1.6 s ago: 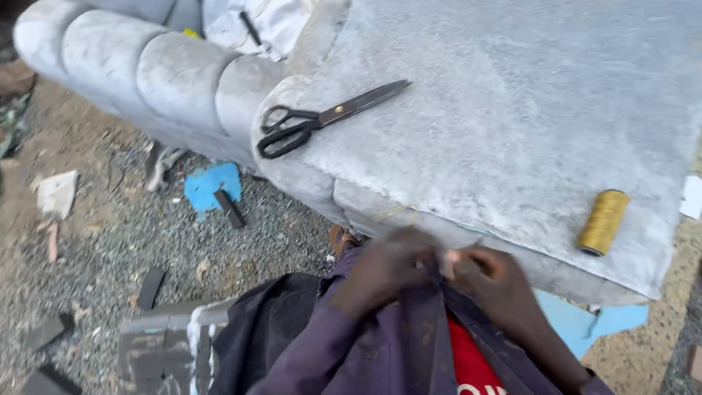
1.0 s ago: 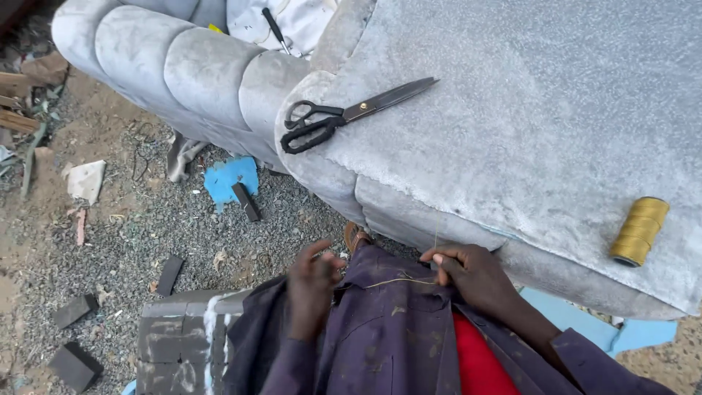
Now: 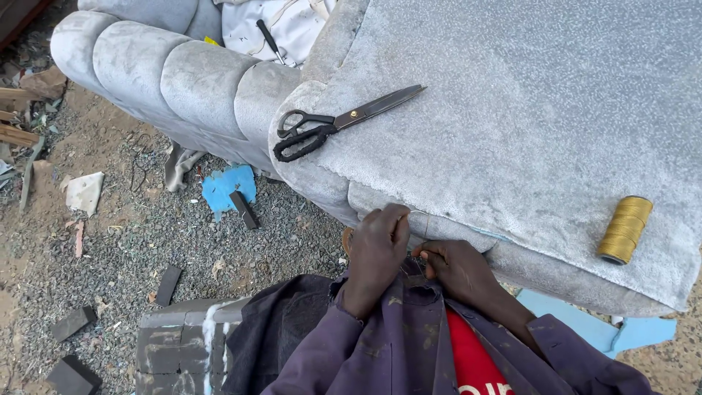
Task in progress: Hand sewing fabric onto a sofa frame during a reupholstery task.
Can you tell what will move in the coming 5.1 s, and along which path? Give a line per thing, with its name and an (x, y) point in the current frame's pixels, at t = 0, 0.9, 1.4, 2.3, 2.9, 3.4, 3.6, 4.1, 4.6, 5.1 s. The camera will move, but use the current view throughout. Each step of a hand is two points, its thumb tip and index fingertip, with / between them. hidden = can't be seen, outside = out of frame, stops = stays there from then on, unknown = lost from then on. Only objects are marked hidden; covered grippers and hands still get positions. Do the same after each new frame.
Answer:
curved sewing needle: (414, 212) (424, 213) hidden hidden (411, 221) (420, 211) (420, 210) (427, 208) stops
length of gold thread: (419, 244) hidden hidden (408, 251) (432, 267) (432, 242) (430, 241) (421, 242) (404, 258) (411, 256)
left hand: (402, 213)/(410, 210) (409, 227)/(416, 211) (415, 215)/(418, 217) (380, 264)/(381, 274) (404, 227)/(403, 223) (415, 217)/(419, 210) (414, 216)/(420, 210) (410, 206)/(420, 204) (422, 200)/(428, 202) (417, 201)/(423, 202)
right hand: (424, 251)/(413, 253) (405, 276)/(407, 280) (447, 202)/(455, 224) (429, 262)/(416, 242) (451, 256)/(433, 253) (438, 264)/(424, 260) (434, 262)/(420, 255) (422, 258)/(411, 252) (417, 249)/(412, 252) (414, 253)/(404, 253)

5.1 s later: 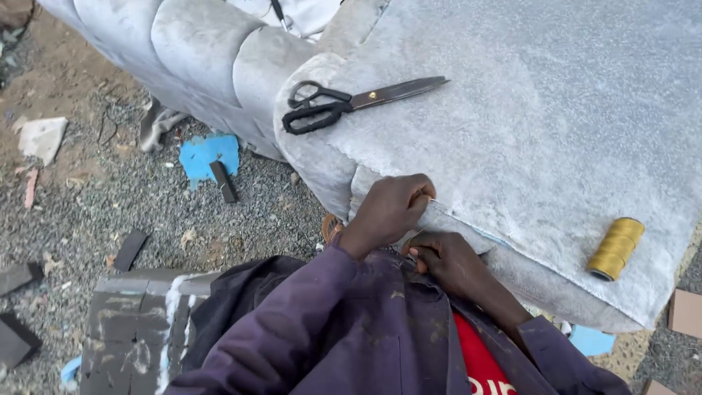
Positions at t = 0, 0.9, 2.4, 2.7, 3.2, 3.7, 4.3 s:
curved sewing needle: (435, 202) hidden (446, 210) (438, 207) (469, 227) (458, 224) (446, 215)
length of gold thread: (410, 250) hidden hidden (417, 253) (436, 243) (455, 233) (449, 223)
left hand: (427, 195)/(431, 196) (420, 206)/(416, 202) (437, 199)/(445, 206) (428, 211)/(443, 204) (418, 214)/(423, 206) (441, 199)/(437, 207) (438, 207)/(439, 196)
right hand: (413, 247)/(402, 247) (415, 252)/(407, 249) (413, 244)/(405, 242) (415, 290)/(398, 281) (484, 226)/(476, 230) (473, 217)/(466, 237) (444, 228)/(447, 233)

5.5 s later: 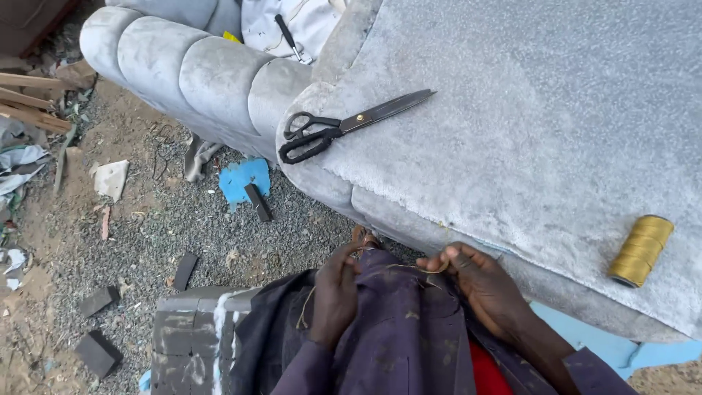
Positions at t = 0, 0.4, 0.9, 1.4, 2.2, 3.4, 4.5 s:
curved sewing needle: (363, 248) (387, 245) (424, 240) (411, 237) (383, 253) (419, 250) hidden
length of gold thread: (397, 267) (409, 294) (444, 284) (436, 272) (426, 297) (454, 271) (439, 268)
left hand: (347, 263)/(363, 245) (354, 247)/(366, 257) (427, 231)/(433, 217) (422, 236)/(424, 237) (369, 245)/(374, 263) (425, 246)/(429, 244) (427, 255)/(439, 261)
right hand: (448, 250)/(441, 267) (454, 250)/(441, 260) (479, 246)/(463, 247) (476, 242)/(457, 246) (507, 247)/(485, 254) (502, 248)/(482, 246) (439, 231)/(432, 243)

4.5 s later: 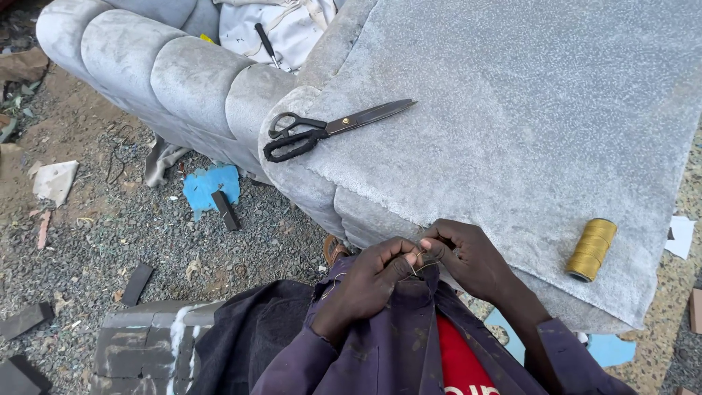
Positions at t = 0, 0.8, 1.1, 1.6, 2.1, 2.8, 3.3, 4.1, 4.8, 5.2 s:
curved sewing needle: hidden (372, 241) (277, 246) (391, 225) hidden hidden hidden (410, 223) (408, 227) (419, 226)
length of gold thread: (423, 266) (406, 276) (363, 295) (405, 283) (406, 280) (405, 282) (405, 281) (398, 278) (414, 270) (418, 253)
left hand: (413, 253)/(423, 259) (358, 251)/(376, 251) (265, 255)/(283, 255) (386, 232)/(393, 223) (392, 226)/(398, 224) (398, 223)/(407, 214) (400, 226)/(408, 218) (402, 218)/(408, 219) (398, 228)/(405, 231) (408, 227)/(418, 228)
right hand: (424, 231)/(416, 243) (459, 235)/(453, 224) (448, 256)/(432, 248) (422, 265)/(412, 268) (416, 261)/(414, 267) (411, 260)/(408, 262) (412, 261)/(405, 256) (413, 259)/(406, 259) (422, 306)/(410, 280) (397, 314)/(380, 302)

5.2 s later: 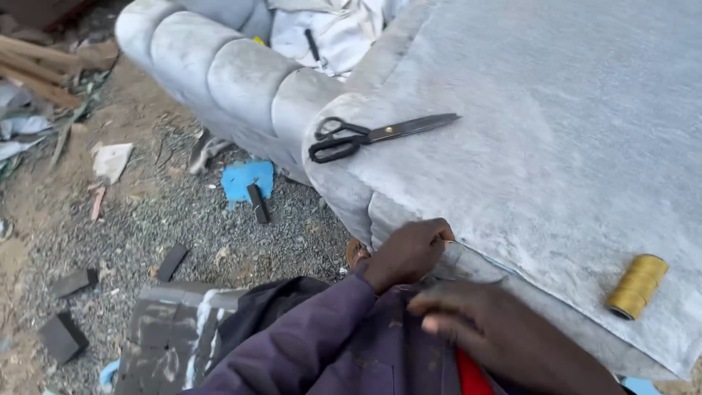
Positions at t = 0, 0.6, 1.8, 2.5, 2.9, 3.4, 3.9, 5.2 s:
curved sewing needle: (451, 240) (448, 245) (458, 244) hidden hidden (404, 247) hidden (445, 237)
length of gold thread: (448, 267) (449, 261) hidden (421, 266) (401, 312) (469, 260) (456, 265) (446, 263)
left hand: (440, 240)/(450, 242) (428, 244)/(432, 248) (453, 247)/(446, 232) (377, 260)/(382, 263) (327, 286)/(331, 298) (407, 249)/(418, 240) (430, 242)/(431, 243) (435, 239)/(441, 234)
right hand: (424, 323)/(407, 309) (474, 292)/(468, 255) (469, 245)/(484, 271) (440, 288)/(429, 275) (477, 267)/(462, 278) (532, 249)/(507, 254) (470, 285)/(445, 287) (454, 275)/(435, 284)

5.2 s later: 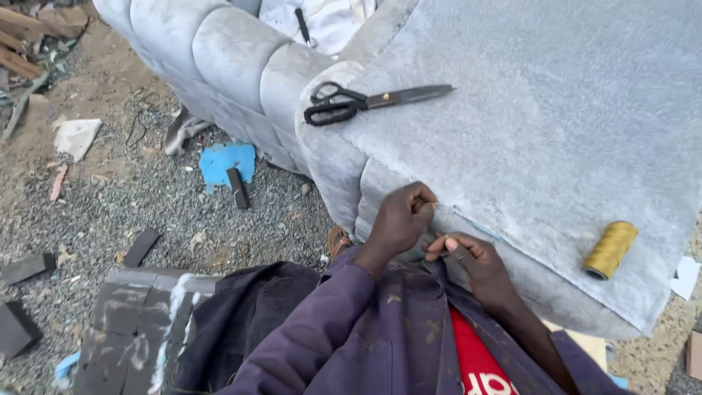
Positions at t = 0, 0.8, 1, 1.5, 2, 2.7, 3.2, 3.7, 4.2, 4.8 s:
curved sewing needle: (440, 204) (442, 208) (439, 204) (452, 210) (466, 216) hidden hidden hidden (450, 209) (446, 210)
length of gold thread: (441, 228) (440, 230) hidden hidden hidden (450, 213) (382, 278) (443, 242) (450, 234) (449, 234)
left hand: (430, 206)/(435, 202) (437, 218)/(443, 205) (424, 213)/(421, 207) (461, 210)/(458, 216) (444, 210)/(437, 206) (501, 249)/(508, 247) (294, 271)/(303, 271) (438, 208)/(442, 209) (435, 211)/(439, 207) (432, 208)/(442, 207)
right hand: (449, 238)/(430, 249) (442, 236)/(433, 249) (433, 244)/(423, 258) (437, 262)/(447, 272) (493, 202)/(493, 229) (498, 262)/(499, 294) (449, 242)/(435, 246) (444, 255)/(434, 247) stops

